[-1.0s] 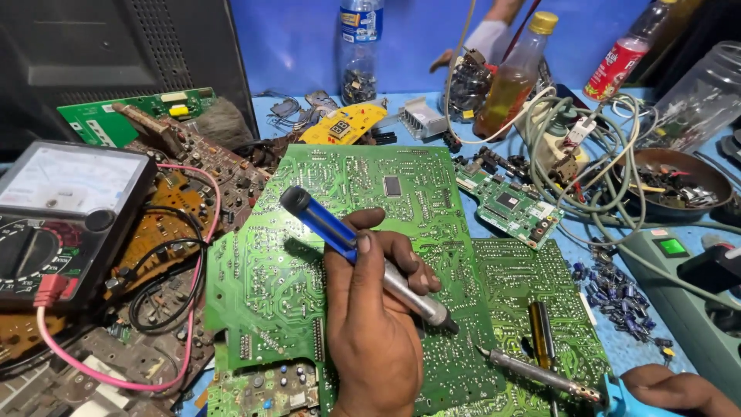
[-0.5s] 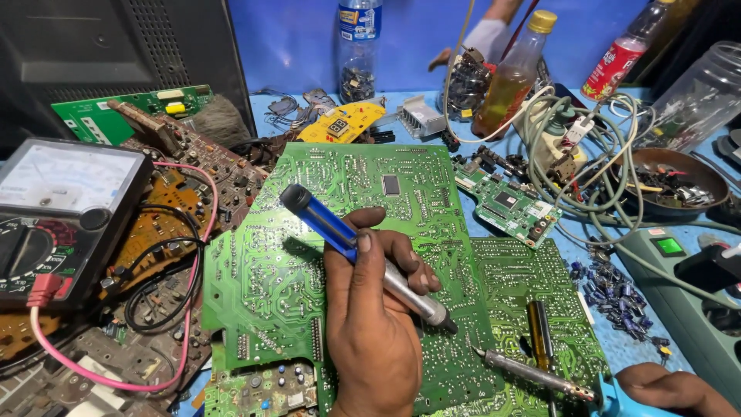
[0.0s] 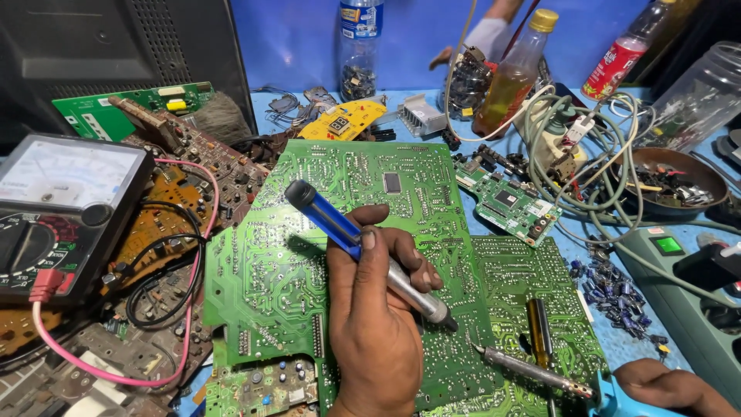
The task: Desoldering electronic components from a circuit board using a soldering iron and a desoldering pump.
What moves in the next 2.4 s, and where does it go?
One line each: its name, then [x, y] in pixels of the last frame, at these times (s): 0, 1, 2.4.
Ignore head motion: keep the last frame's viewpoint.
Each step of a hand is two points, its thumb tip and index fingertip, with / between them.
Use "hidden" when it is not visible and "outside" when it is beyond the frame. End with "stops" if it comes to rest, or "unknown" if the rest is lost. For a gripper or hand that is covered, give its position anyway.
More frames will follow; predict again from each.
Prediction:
blue and silver desoldering pump: [370, 256] [374, 254] [316, 264]
left hand: [370, 241]/[384, 219] [375, 241]/[391, 219] [273, 206]/[309, 202]

